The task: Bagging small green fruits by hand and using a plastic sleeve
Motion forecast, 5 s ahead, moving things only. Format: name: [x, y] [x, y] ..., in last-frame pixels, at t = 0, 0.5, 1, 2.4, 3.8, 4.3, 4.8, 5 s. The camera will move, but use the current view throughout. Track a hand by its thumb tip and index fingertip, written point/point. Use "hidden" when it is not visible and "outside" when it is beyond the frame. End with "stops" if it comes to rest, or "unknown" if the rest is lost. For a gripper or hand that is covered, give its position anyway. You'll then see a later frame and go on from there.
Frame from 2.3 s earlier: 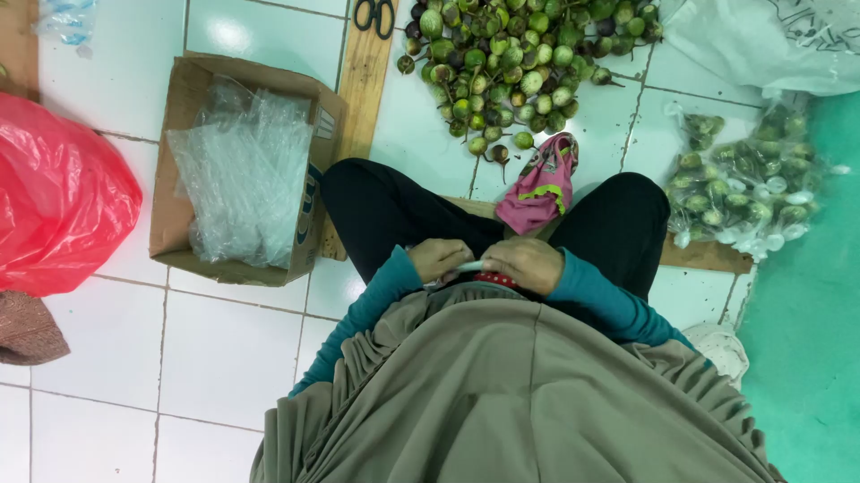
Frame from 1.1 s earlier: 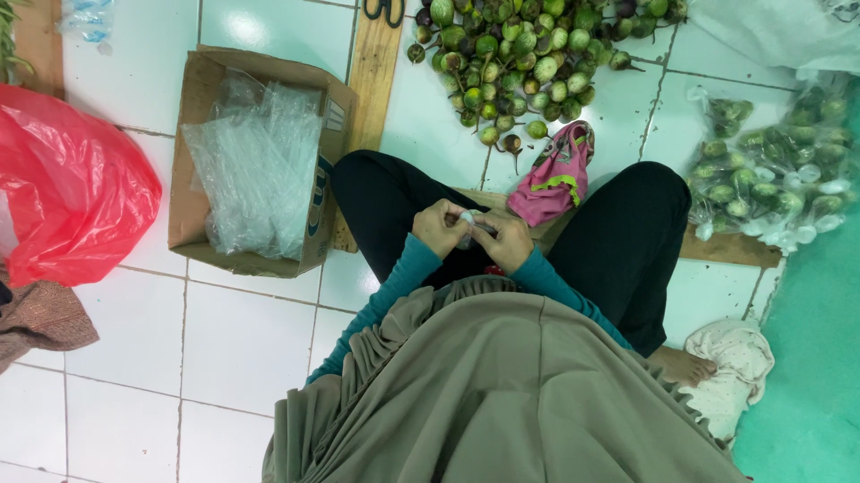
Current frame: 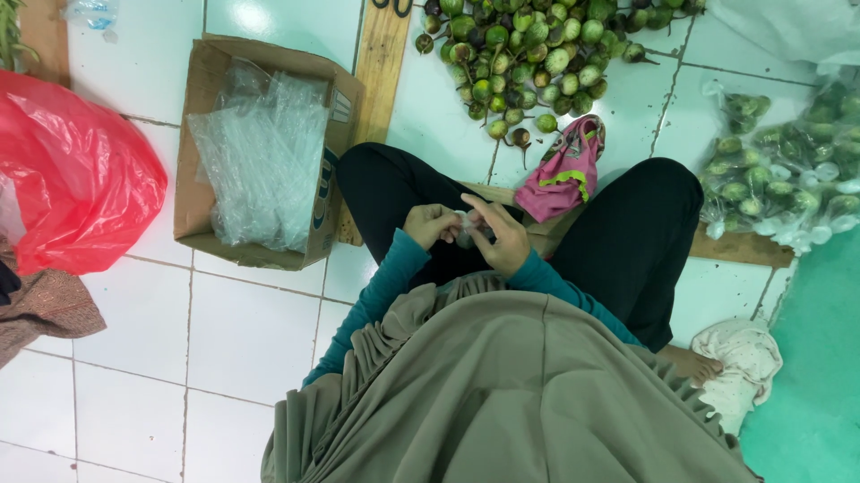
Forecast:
small filled clear bag of fruits: [465, 231] [472, 232] [473, 233] [570, 192] hidden hidden hidden hidden
left hand: [461, 219]/[459, 222] [467, 221]/[470, 218] [471, 227]/[473, 218] [565, 216]/[573, 170] [641, 163]/[655, 135] [343, 211]/[342, 195] [271, 220]/[233, 218] [287, 208]/[226, 207]
right hand: [468, 225]/[464, 198] [478, 215]/[467, 191] [470, 220]/[471, 211] [576, 174]/[575, 162] [644, 144]/[650, 128] [341, 205]/[333, 195] [308, 236]/[302, 216] [311, 235]/[295, 217]

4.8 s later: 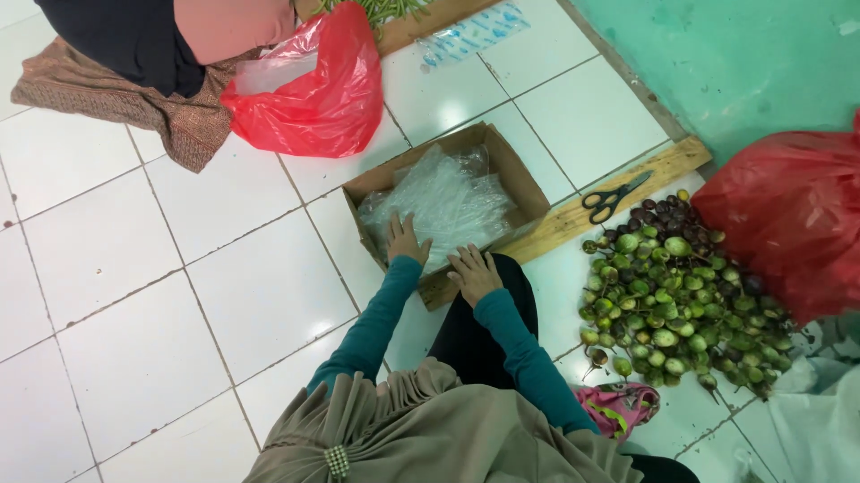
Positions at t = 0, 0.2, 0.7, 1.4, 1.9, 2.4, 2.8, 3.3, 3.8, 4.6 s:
pink patterned cloth: [615, 407] [615, 407] [615, 407] [615, 407] [615, 407] [615, 407] [615, 407] [615, 407] [599, 398] [682, 450]
bunch of clear plastic sleeves: hidden hidden [418, 217] [520, 227] [578, 288] [571, 294] [568, 273] [556, 273] stops
left hand: [430, 238]/[410, 213] [435, 240]/[403, 201] [414, 235]/[409, 233] [510, 259]/[497, 245] [568, 297]/[554, 263] [538, 292]/[537, 266] [536, 274]/[546, 264] [543, 265]/[542, 252] [548, 258]/[545, 253] [610, 345]/[619, 343]
right hand: [446, 273]/[449, 257] [446, 274]/[446, 253] [441, 275]/[439, 249] [519, 268]/[529, 253] [577, 296]/[599, 288] [605, 326]/[619, 309] [544, 320]/[549, 299] [547, 326]/[545, 306] [590, 393]/[614, 387] [731, 470]/[719, 463]

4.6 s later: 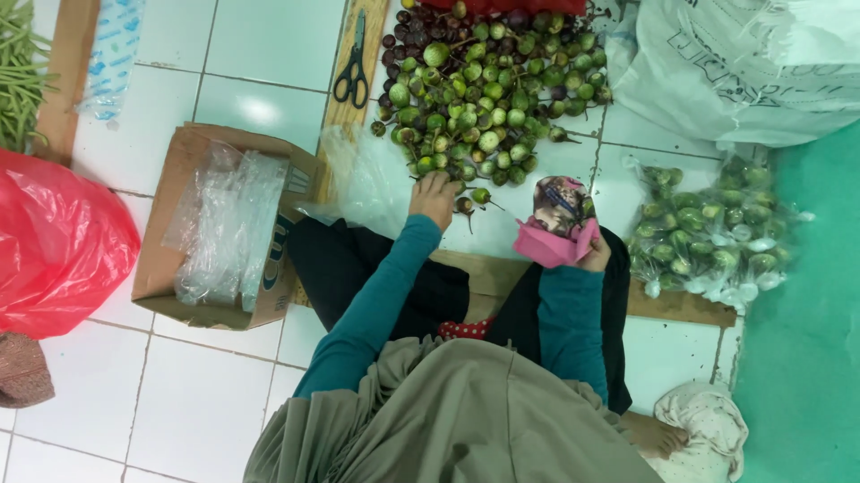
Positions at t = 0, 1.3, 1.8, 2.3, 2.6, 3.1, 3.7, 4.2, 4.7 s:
pink patterned cloth: [558, 224] [495, 233] [507, 241] [514, 230] [496, 249] [502, 242] [487, 240] [508, 236] [521, 236]
small round green fruit: [481, 196] [433, 215] [459, 222] [502, 221] [485, 235] [482, 240] [480, 238] stops
left hand: [452, 195]/[457, 186] [442, 220]/[430, 203] [458, 223]/[451, 213] [503, 226]/[501, 213] [492, 237]/[494, 208] [493, 247]/[473, 203] [492, 254]/[480, 204] [489, 223]/[476, 213] [483, 243]/[454, 198]
right hand: [580, 212]/[571, 215] [495, 212]/[490, 192] [510, 237]/[515, 212] [521, 217]/[511, 218] [489, 225]/[502, 207] [488, 222]/[495, 219] [476, 235]/[485, 218] [498, 239]/[510, 212] [538, 215]/[531, 221]

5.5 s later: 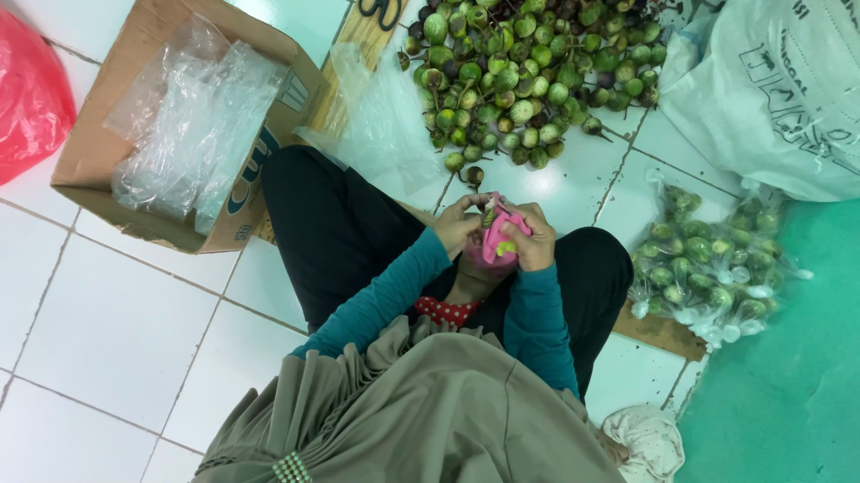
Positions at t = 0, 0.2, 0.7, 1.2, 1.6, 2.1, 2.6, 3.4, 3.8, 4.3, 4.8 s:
pink patterned cloth: [497, 235] [517, 237] [500, 237] [493, 223] [511, 231] [507, 234] [505, 235] [503, 240] [535, 223] [507, 226] [493, 224]
small round green fruit: [489, 216] [504, 226] [488, 221] [491, 216] [494, 211] [502, 215] [495, 212] [493, 226] [494, 213] [494, 214] hidden
left hand: [494, 212]/[491, 195] [497, 217]/[500, 218] [498, 213]/[489, 212] [478, 206]/[485, 207] [489, 209]/[488, 209] [504, 222]/[500, 215] [495, 204]/[495, 207] [504, 234]/[497, 214] [492, 212]/[494, 200] [495, 219]/[489, 211] [479, 210]/[477, 213]
right hand: [498, 223]/[504, 210] [527, 208]/[524, 219] [502, 213]/[507, 216] [486, 226]/[496, 201] [517, 215]/[521, 210] [518, 212]/[515, 213] [502, 218]/[508, 209] [513, 211]/[514, 221] [556, 209]/[548, 207] [522, 203]/[515, 213] [499, 209]/[500, 214]

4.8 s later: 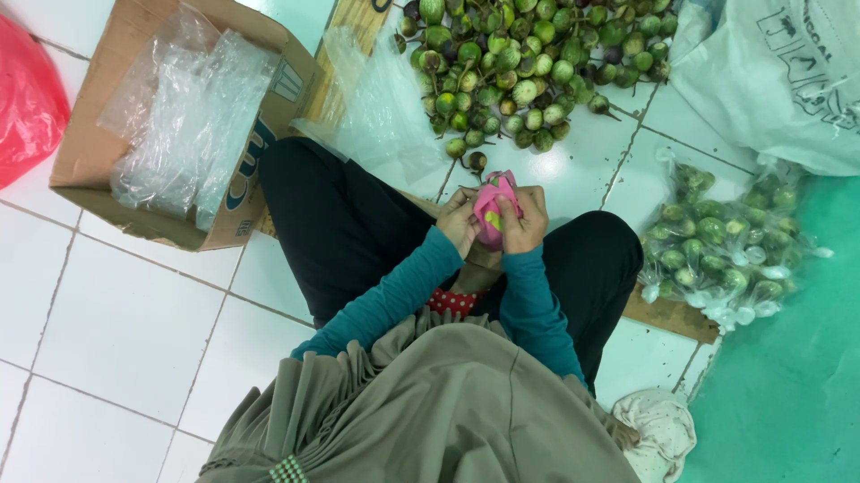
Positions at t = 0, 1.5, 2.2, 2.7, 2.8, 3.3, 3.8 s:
pink patterned cloth: [494, 209] [517, 222] [498, 236] [507, 231] stops
small round green fruit: hidden [500, 210] [469, 207] [488, 195] [485, 194] [487, 187] [493, 191]
single clear plastic sleeve: hidden hidden hidden hidden hidden [397, 100] [453, 188]
left hand: [481, 195]/[479, 198] [510, 212]/[507, 184] [479, 221]/[477, 172] [428, 145]/[425, 127] [413, 118]/[413, 103] [415, 110]/[412, 92] [438, 217]/[458, 199]
right hand: [500, 194]/[502, 198] [543, 196]/[532, 194] [489, 213]/[499, 221] [507, 202]/[516, 216] [506, 200]/[513, 212] [503, 196]/[511, 204] [513, 202]/[519, 211]

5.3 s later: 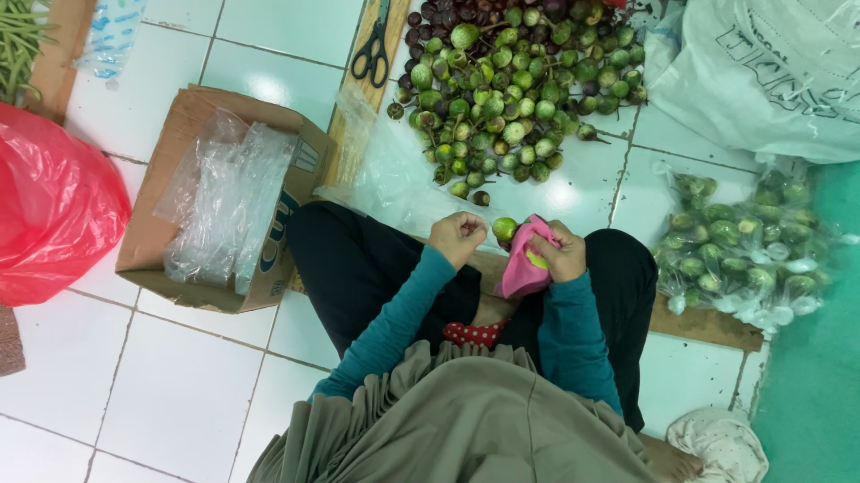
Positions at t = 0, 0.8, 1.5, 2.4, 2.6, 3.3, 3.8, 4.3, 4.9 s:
pink patterned cloth: [528, 256] [514, 255] [541, 244] [538, 244] [541, 242] [536, 242] stops
small round green fruit: [504, 229] [483, 232] [467, 214] [417, 196] [409, 193] stops
single clear plastic sleeve: [450, 221] [444, 229] [459, 215] [408, 138] stops
small brownish fruit with stem: [480, 199] [480, 199] [480, 199] [480, 199] [480, 199] [480, 199] [480, 199] [482, 206] [513, 192]
left hand: [486, 229]/[485, 227] [475, 236]/[479, 237] [437, 214]/[443, 220] [412, 169]/[405, 160] [459, 191]/[457, 179] [479, 219]/[463, 217] [482, 215]/[467, 218] [478, 229]/[474, 238] [480, 166]/[474, 160]
right hand: [524, 236]/[534, 246] [522, 237]/[521, 241] [568, 217]/[558, 228] [561, 217]/[553, 235] [570, 210]/[553, 226] [562, 206]/[548, 216] [560, 208]/[547, 217] [555, 211]/[542, 223] [553, 208]/[541, 221]

